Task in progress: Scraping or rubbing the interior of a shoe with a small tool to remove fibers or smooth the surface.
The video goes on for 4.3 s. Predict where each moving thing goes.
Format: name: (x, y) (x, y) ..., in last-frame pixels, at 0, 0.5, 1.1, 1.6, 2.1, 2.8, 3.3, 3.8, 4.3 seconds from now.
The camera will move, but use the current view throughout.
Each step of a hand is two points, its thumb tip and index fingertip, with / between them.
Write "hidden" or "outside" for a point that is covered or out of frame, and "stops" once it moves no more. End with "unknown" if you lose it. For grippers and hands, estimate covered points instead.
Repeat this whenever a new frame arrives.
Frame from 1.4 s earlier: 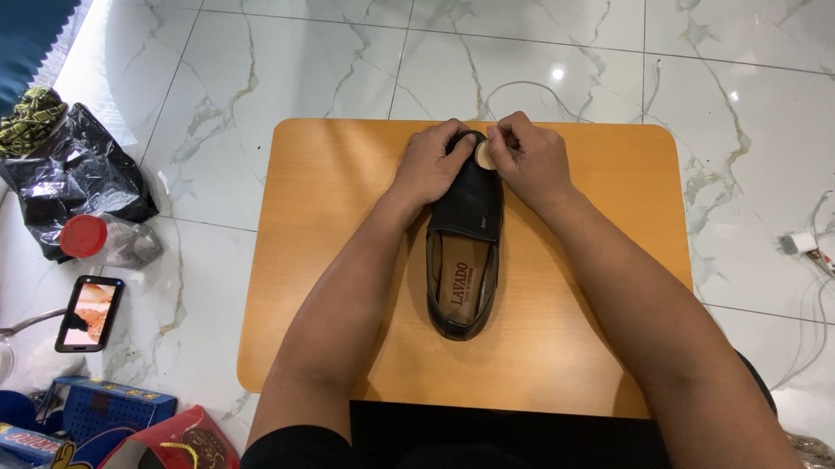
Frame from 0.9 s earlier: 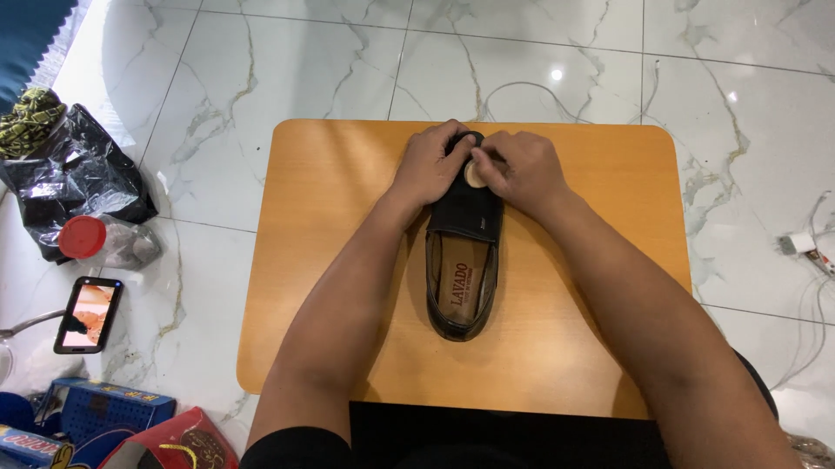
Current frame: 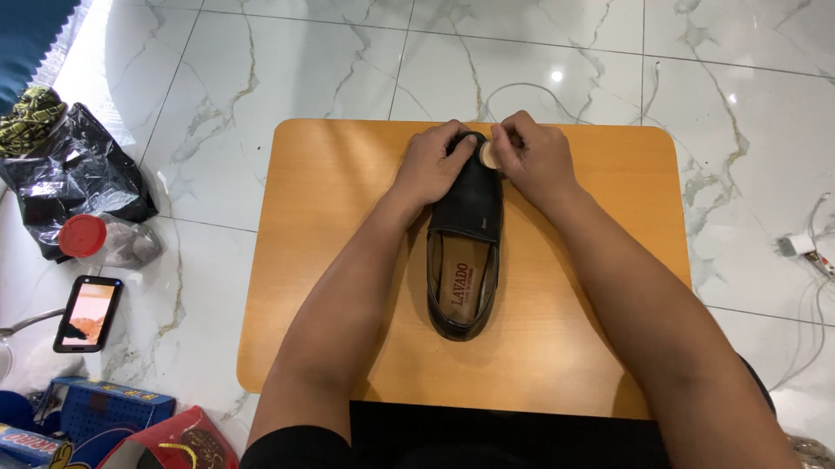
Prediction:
small round wooden brush: (489, 155) (494, 152) (495, 150) (498, 145) (508, 144) (508, 147) (512, 168) stops
right hand: (495, 128)/(503, 139) (499, 127)/(511, 136) (501, 124)/(513, 140) (508, 119)/(511, 135) (519, 117)/(526, 127) (529, 112)/(522, 102) (546, 128)/(519, 92) (554, 123)/(530, 78) (548, 123)/(527, 79)

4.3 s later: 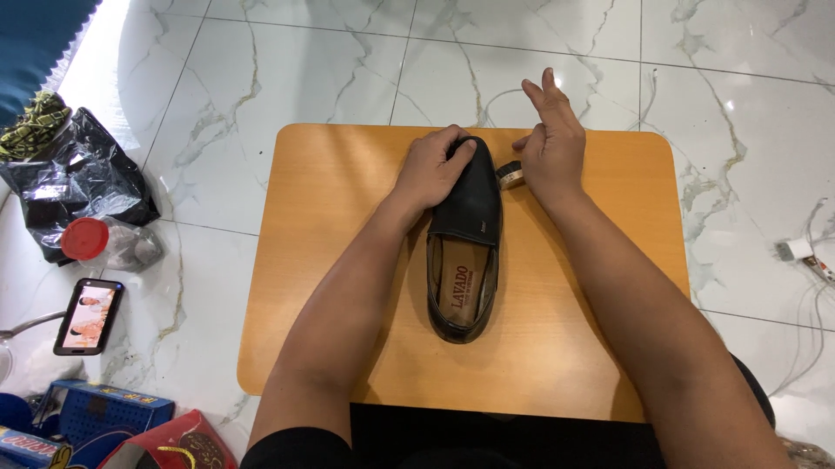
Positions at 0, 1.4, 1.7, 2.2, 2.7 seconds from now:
right hand: (546, 129)/(525, 85) (544, 127)/(515, 99) (543, 128)/(514, 101) (540, 128)/(511, 106) (539, 128)/(511, 108)

